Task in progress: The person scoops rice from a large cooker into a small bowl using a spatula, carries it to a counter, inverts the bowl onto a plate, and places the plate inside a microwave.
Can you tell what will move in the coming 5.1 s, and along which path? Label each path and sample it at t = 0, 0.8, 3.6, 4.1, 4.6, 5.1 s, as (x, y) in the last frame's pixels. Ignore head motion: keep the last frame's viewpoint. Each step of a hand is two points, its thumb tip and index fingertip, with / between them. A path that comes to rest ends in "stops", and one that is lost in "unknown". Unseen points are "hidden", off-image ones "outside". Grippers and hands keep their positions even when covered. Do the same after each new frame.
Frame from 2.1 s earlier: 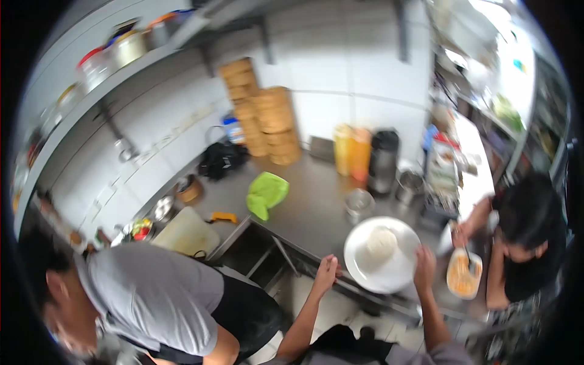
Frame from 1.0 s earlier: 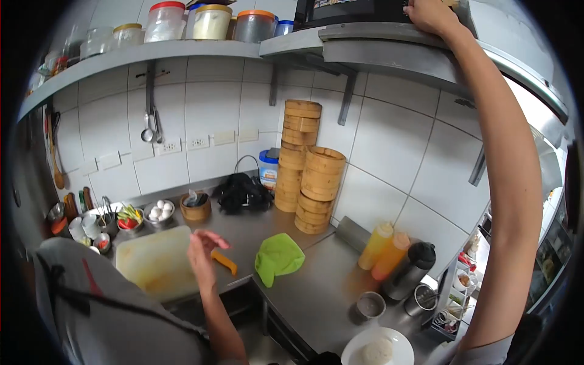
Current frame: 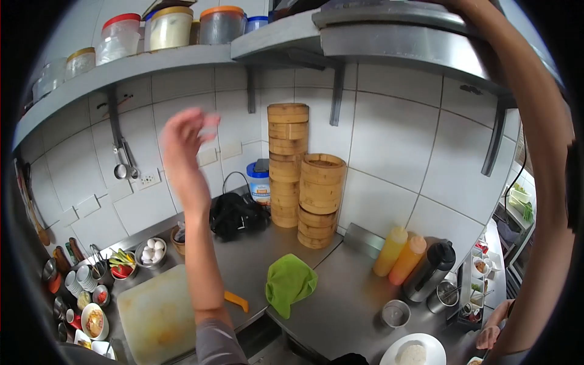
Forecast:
translucent plastic plate cover: hidden hidden hidden hidden (412, 284) (354, 286)
left hand: (182, 104)/(203, 86) (248, 28)/(229, 22) unknown

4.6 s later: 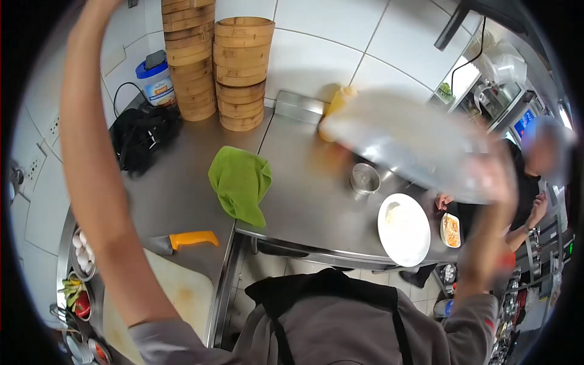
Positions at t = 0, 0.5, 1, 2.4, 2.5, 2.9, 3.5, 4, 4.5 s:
white plate with rice: (404, 230) (404, 230) (402, 231) (424, 227) (433, 221) hidden hidden hidden hidden
translucent plastic plate cover: (415, 146) (312, 160) stops
right hand: (419, 157)/(416, 120) (385, 207)/(391, 197) (420, 254)/(416, 252) (436, 272)/(446, 266) (444, 264)/(453, 262) unknown

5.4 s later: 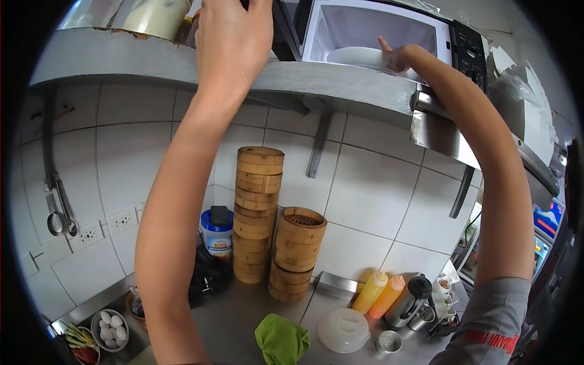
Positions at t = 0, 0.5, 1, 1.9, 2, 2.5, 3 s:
white plate with rice: (363, 60) (456, 80) hidden hidden hidden hidden hidden
black microwave door: (278, 23) (464, 37) (439, 56) (475, 69) (475, 69) (475, 69) hidden
left hand: outside (476, 47)/(430, 3) (449, 88)/(434, 71) (479, 84)/(470, 73) (478, 83)/(471, 73) (479, 81)/(467, 61) (540, 278)/(546, 263)
right hand: (389, 66)/(380, 43) (519, 75)/(510, 59) (542, 142)/(541, 127) (551, 154)/(548, 153) (551, 153)/(548, 152) (554, 155)/(549, 154) (535, 273)/(537, 262)

